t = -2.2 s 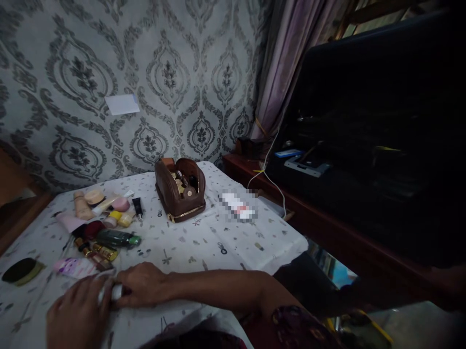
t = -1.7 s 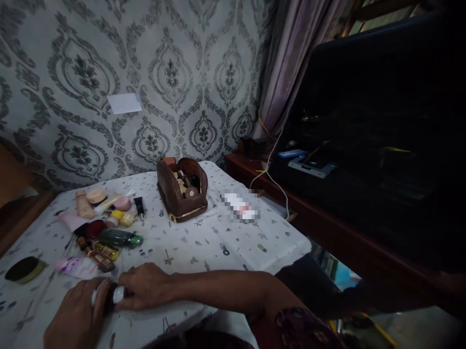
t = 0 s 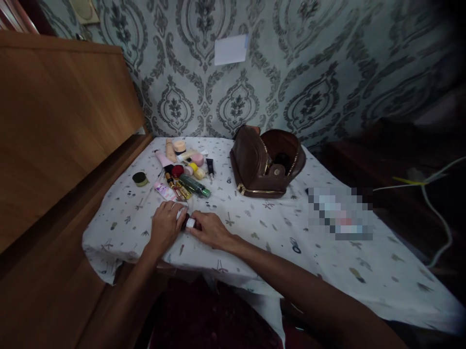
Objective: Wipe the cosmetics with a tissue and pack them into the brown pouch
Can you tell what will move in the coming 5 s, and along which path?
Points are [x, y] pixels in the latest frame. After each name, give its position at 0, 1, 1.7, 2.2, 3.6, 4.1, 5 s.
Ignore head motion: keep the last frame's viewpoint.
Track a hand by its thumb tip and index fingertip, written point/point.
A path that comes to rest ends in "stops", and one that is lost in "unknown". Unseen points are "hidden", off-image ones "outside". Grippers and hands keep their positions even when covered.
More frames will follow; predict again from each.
dark red bottle with white cap: [186, 223] [182, 221] [187, 218] [175, 223] [180, 218] [187, 217] [188, 214]
white tissue: [181, 212] [174, 210] [181, 217] [159, 217] [169, 221] [174, 219] [174, 214]
left hand: [186, 209]/[185, 209] [178, 207]/[178, 209] [185, 211]/[182, 213] [161, 207]/[163, 221] [179, 226]/[182, 212] [184, 223]/[188, 212] [178, 215]/[177, 205]
right hand: [189, 228]/[191, 224] [187, 224]/[191, 222] [185, 224]/[191, 219] [186, 226]/[190, 220] [189, 223]/[186, 208] [191, 218]/[194, 212] [195, 211]/[196, 207]

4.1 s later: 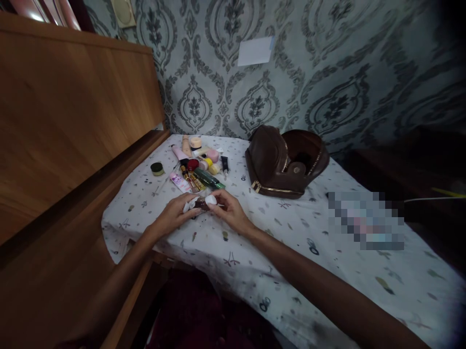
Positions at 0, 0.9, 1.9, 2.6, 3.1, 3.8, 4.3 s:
dark red bottle with white cap: [203, 204] [203, 203] [204, 199] [232, 193] [333, 144] [310, 157] [302, 170]
white tissue: [190, 205] [189, 202] [195, 197] [217, 190] [300, 175] [292, 192] [290, 194]
left hand: [200, 209]/[204, 200] [193, 203]/[193, 194] [199, 205]/[200, 190] [230, 193]/[231, 188] [309, 162]/[305, 167] [292, 191]/[299, 176] [286, 196]/[295, 178]
right hand: [207, 204]/[209, 200] [211, 199]/[211, 196] [214, 197]/[212, 193] [247, 181]/[247, 183] [393, 106]/[376, 117] [317, 141]/[325, 145] [303, 161]/[305, 158]

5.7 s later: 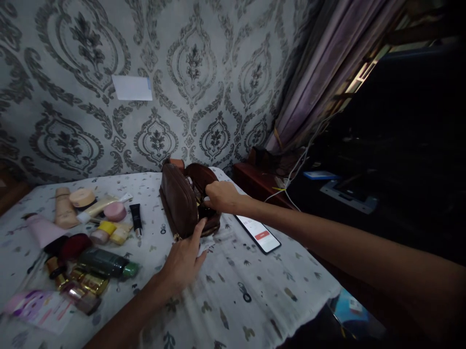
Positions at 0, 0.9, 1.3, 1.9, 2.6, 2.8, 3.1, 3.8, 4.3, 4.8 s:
white tissue: [204, 247] hidden hidden [201, 249] [111, 314] [115, 311] [116, 310] [125, 312] [104, 320] [18, 322]
pink and purple printed tube: [39, 309] [39, 309] [39, 309] [39, 309] [39, 309] [39, 309] [39, 309] [39, 309] [39, 309] [47, 316]
left hand: [203, 248]/[202, 219] [203, 252]/[205, 222] [202, 253]/[207, 223] [202, 252]/[201, 217] [118, 314]/[115, 304] [118, 309]/[116, 300] [118, 308]/[120, 297] [125, 315]/[125, 300] [99, 312]/[104, 312] [30, 317]/[50, 288]
right hand: [206, 202]/[208, 196] [204, 218]/[210, 221] [208, 222]/[212, 224] [216, 219]/[216, 224] [146, 307]/[135, 295] [131, 286]/[124, 268] [128, 274]/[122, 261] [125, 279]/[123, 265] [124, 284]/[123, 268] [128, 285]/[123, 272]

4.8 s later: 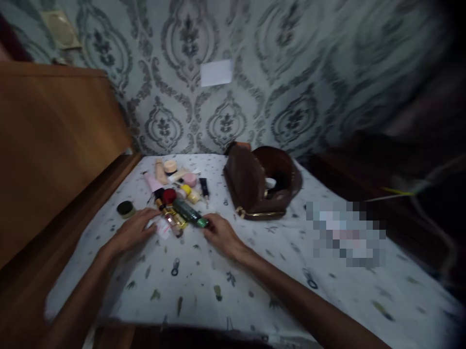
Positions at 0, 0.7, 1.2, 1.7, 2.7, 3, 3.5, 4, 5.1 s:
white tissue: [152, 224] [147, 229] [152, 224] [179, 219] [181, 217] [183, 217] [202, 236] [204, 242] [187, 229]
black cosmetic tube: [204, 187] [204, 187] [205, 184] [206, 186] [196, 232] [197, 231] [208, 206] [218, 219] [222, 210]
pink and purple printed tube: [162, 228] [160, 228] [161, 226] [158, 225] [153, 225] stops
left hand: [157, 223]/[162, 214] [157, 231]/[158, 224] [158, 222]/[162, 218] [180, 200]/[180, 196] [185, 190]/[188, 210] [181, 188]/[187, 205] [216, 217]/[216, 211] [216, 216]/[212, 232] [199, 200]/[202, 214]
right hand: [204, 229]/[200, 221] [205, 226]/[199, 220] [204, 195]/[205, 188] [206, 200]/[207, 198] [203, 248]/[195, 239] [200, 250]/[198, 246] [207, 232]/[206, 246] [224, 211]/[220, 212] [240, 208]/[234, 209]

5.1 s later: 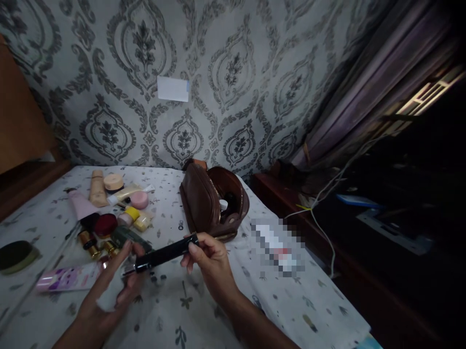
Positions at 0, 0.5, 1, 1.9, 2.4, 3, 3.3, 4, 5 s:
white tissue: [111, 290] [109, 271] [107, 257] [94, 258] [87, 258] [99, 245] [118, 251] [91, 292] [118, 257]
black cosmetic tube: [165, 255] [165, 243] [133, 227] [113, 224] stops
cream tube with white cap: [124, 194] [124, 194] [124, 194] [120, 195] [115, 176] [129, 241] [135, 255] [121, 272] [131, 279]
right hand: [189, 244]/[184, 243] [187, 246]/[187, 257] [160, 222]/[158, 219] [131, 197]/[123, 191] [119, 186]/[122, 184] [128, 253]/[127, 239] [141, 259]/[130, 241] [137, 266]/[119, 256] [120, 296]/[131, 292]

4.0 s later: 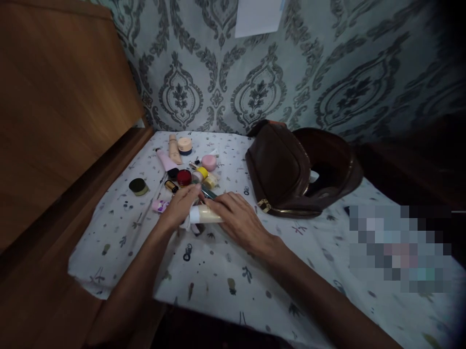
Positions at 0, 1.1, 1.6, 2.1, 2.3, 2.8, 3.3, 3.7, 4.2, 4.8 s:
white tissue: [186, 221] [205, 203] [192, 208] [204, 191] [209, 191] [213, 202] [247, 220] [223, 205] [221, 203] [236, 234]
cream tube with white cap: [208, 214] [216, 221] [210, 227] [217, 223] [220, 226] [226, 226] [239, 197] [235, 222] [235, 219] [236, 247]
left hand: [202, 185]/[202, 198] [220, 198]/[213, 203] [188, 174]/[194, 202] [201, 190]/[203, 181] [210, 191]/[211, 183] [213, 198]/[219, 190] [237, 224]/[253, 220] [220, 203]/[227, 194] [220, 202]/[227, 192] [235, 228]/[252, 227]
right hand: [216, 214]/[202, 202] [208, 230]/[213, 231] [206, 232]/[202, 215] [215, 224]/[211, 206] [220, 219]/[214, 207] [231, 212]/[219, 210] [240, 204]/[236, 199] [237, 203]/[226, 206] [237, 205]/[227, 204] [247, 241]/[246, 233]

